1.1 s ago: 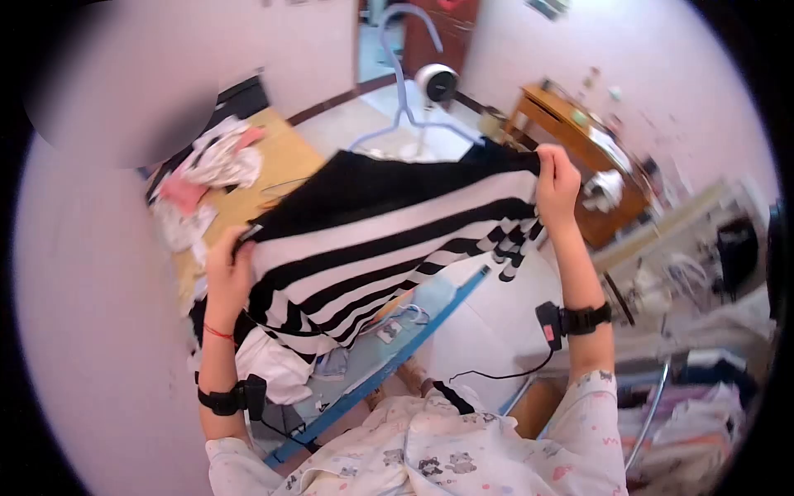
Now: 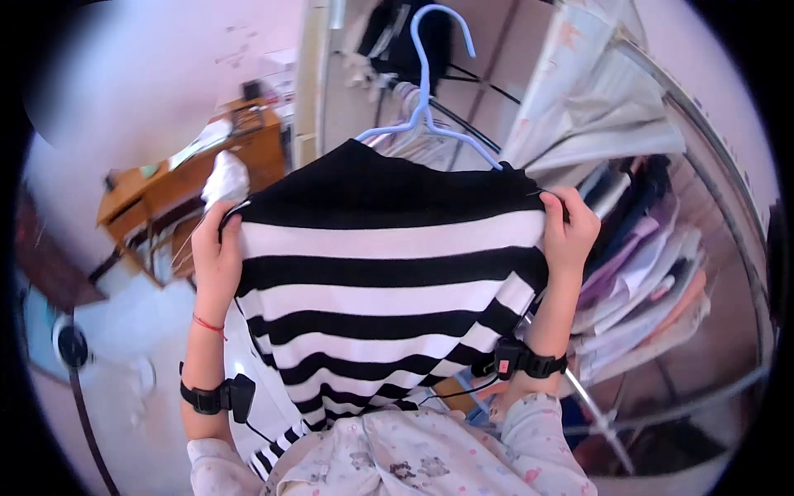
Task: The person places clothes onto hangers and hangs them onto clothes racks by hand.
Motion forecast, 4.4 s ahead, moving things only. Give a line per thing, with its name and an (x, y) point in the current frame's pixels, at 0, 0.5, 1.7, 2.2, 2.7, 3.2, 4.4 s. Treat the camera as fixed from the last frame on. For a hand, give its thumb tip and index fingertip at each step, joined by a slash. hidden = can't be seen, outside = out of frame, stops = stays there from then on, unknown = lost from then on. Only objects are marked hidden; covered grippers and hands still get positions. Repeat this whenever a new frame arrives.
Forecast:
black and white striped top on a blue hanger: (385, 267) (553, 346) (604, 483) outside (646, 474) (666, 419) (668, 334)
left hand: (230, 221)/(230, 214) (472, 288)/(495, 282) (667, 349)/(668, 334) (554, 492)/(564, 493) (536, 463)/(531, 458) (626, 357)/(629, 343) (608, 350)/(613, 327)
right hand: (530, 192)/(545, 190) (670, 376)/(680, 381) outside unknown

